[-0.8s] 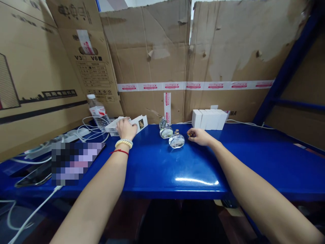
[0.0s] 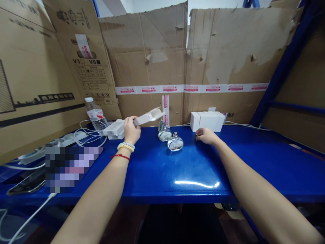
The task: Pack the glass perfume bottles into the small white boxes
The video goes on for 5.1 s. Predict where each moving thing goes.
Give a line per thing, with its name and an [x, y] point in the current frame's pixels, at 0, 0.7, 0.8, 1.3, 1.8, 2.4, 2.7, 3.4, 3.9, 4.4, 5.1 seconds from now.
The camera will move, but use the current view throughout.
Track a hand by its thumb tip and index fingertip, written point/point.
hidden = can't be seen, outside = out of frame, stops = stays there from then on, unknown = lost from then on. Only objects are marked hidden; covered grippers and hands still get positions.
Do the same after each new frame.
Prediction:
round glass perfume bottle: [175, 144] [175, 144] [175, 144] [175, 144] [175, 144] [175, 144] [175, 144] [174, 145] [177, 143] [196, 137] [196, 139]
gold perfume cap: [197, 136] [197, 138] [197, 138] [197, 138] [196, 138] [180, 126] [177, 131] [176, 134] [179, 133] [197, 128] hidden
small white perfume box with picture: [147, 118] [164, 126] [160, 126] [162, 130] [148, 120] [150, 121] [151, 123] [156, 123] [159, 127] [174, 134] [180, 130]
left hand: [138, 125]/[137, 118] [154, 128]/[153, 121] [154, 129]/[153, 121] [153, 128]/[151, 122] [141, 128]/[138, 123] [140, 130]/[139, 124] [141, 130]/[140, 124] [148, 126]/[144, 121] [155, 125]/[148, 122] [168, 136]/[163, 128] [177, 146]/[171, 138]
right hand: [197, 139]/[196, 135] [194, 130]/[194, 126] [193, 129]/[192, 126] [189, 133]/[187, 129] [195, 136]/[195, 129] [179, 129]/[180, 124] [176, 133]/[176, 129] [173, 139]/[175, 133] [177, 145]/[176, 131] [195, 138]/[194, 128] [188, 127]/[188, 120]

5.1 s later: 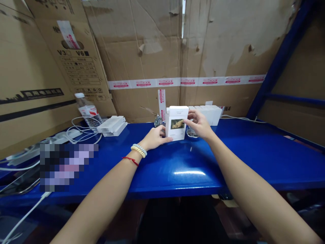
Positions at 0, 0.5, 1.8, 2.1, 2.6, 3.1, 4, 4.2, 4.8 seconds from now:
small white perfume box with picture: [176, 125] [177, 134] [175, 136] [174, 137] [174, 138] [175, 136] [174, 137] stops
left hand: [174, 141]/[168, 133] [174, 140]/[170, 128] [167, 119]/[161, 130] [172, 128]/[166, 128] [174, 145]/[170, 127] [175, 144]/[170, 127] [174, 144]/[171, 125] [174, 144]/[171, 126] [174, 137]/[171, 127]
right hand: [184, 121]/[185, 114] [181, 129]/[183, 121] [181, 122]/[185, 127] [181, 130]/[183, 126] [191, 118]/[191, 119] [187, 130]/[196, 125] [197, 131]/[192, 122] [199, 129]/[196, 123] [199, 127]/[196, 123]

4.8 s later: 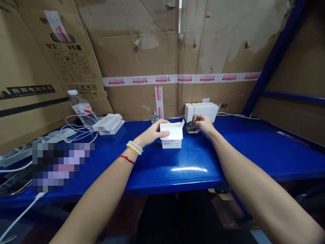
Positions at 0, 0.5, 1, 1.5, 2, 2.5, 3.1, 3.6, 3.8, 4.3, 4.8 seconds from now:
small white perfume box with picture: [172, 136] [170, 137] [171, 138] [171, 137] [174, 138] [170, 137] [172, 138] [171, 139] [171, 139] [167, 139] [166, 140]
left hand: [171, 134]/[169, 124] [169, 124]/[168, 124] [170, 129]/[168, 125] [167, 123]/[169, 124] [172, 136]/[168, 125] [179, 139]/[165, 131] [172, 124]/[170, 123] [169, 127]/[172, 120] [168, 128]/[169, 120] [166, 131]/[167, 119] [166, 132]/[166, 124]
right hand: [196, 124]/[193, 120] [194, 124]/[193, 121] [191, 123]/[192, 119] [194, 125]/[188, 121] [191, 125]/[188, 122] [194, 110]/[194, 112] [176, 121]/[175, 119] [188, 111]/[187, 113] [197, 117]/[194, 112] [194, 125]/[190, 120] [191, 128]/[188, 123]

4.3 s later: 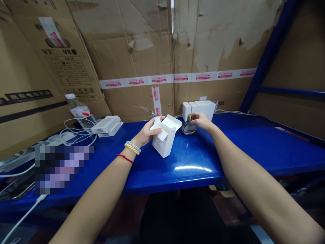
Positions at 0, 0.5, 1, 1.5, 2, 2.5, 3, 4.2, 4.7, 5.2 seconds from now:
round glass perfume bottle: [188, 127] [188, 127] [188, 127] [188, 127] [188, 128] [188, 127] [182, 122] [176, 125] [175, 127] hidden
gold perfume cap: [189, 118] [189, 118] [189, 118] [189, 119] [190, 119] [189, 119] [189, 111] [181, 117] [180, 120] [178, 123]
small white perfume box with picture: [165, 138] [164, 139] [165, 140] [164, 141] [163, 141] [164, 140] [167, 144] [168, 146] [168, 145] [169, 143]
left hand: [162, 131]/[164, 119] [163, 132]/[163, 123] [166, 132]/[165, 127] [162, 128]/[166, 131] [158, 124]/[165, 127] [165, 125]/[167, 129] [169, 125]/[172, 136] [170, 127]/[172, 138] [170, 127]/[171, 137] [171, 124]/[168, 136]
right hand: [191, 124]/[187, 119] [189, 127]/[186, 122] [188, 129]/[187, 126] [188, 128]/[187, 125] [187, 128]/[186, 123] [188, 128]/[188, 126] [181, 120]/[185, 121] [175, 123]/[179, 126] [173, 127]/[175, 119] [172, 125]/[172, 124]

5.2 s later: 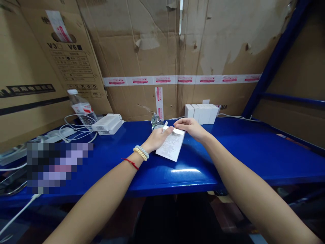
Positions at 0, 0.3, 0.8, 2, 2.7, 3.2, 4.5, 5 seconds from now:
gold perfume cap: [181, 125] [180, 127] [178, 131] hidden hidden hidden hidden hidden
small white perfume box with picture: [171, 144] [174, 137] [177, 138] [175, 135] stops
left hand: [174, 126]/[169, 137] [175, 130]/[170, 127] [177, 137]/[172, 130] [175, 129]/[168, 121] [169, 121]/[163, 116] [167, 120]/[161, 114] [170, 126]/[169, 127] [171, 131]/[169, 127]
right hand: [174, 126]/[174, 126] [181, 117]/[178, 118] [184, 119]/[179, 120] [184, 121]/[186, 123] [187, 120]/[183, 123] [188, 118]/[183, 122] [184, 121]/[180, 123] [184, 123]/[180, 122]

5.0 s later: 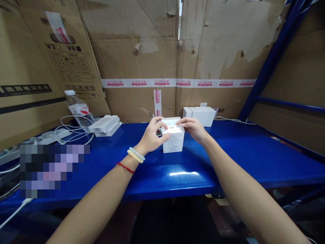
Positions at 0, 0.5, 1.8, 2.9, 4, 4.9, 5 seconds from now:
left hand: [170, 134]/[167, 130] [169, 136]/[167, 130] [166, 130]/[165, 123] [167, 130]/[169, 127] [168, 135]/[171, 130] [170, 141]/[169, 132] [170, 141]/[169, 132]
right hand: [182, 126]/[178, 125] [178, 128]/[178, 126] [178, 127]/[177, 122] [178, 128]/[178, 126] [181, 124]/[179, 128] [178, 134]/[181, 131] [179, 138]/[181, 132]

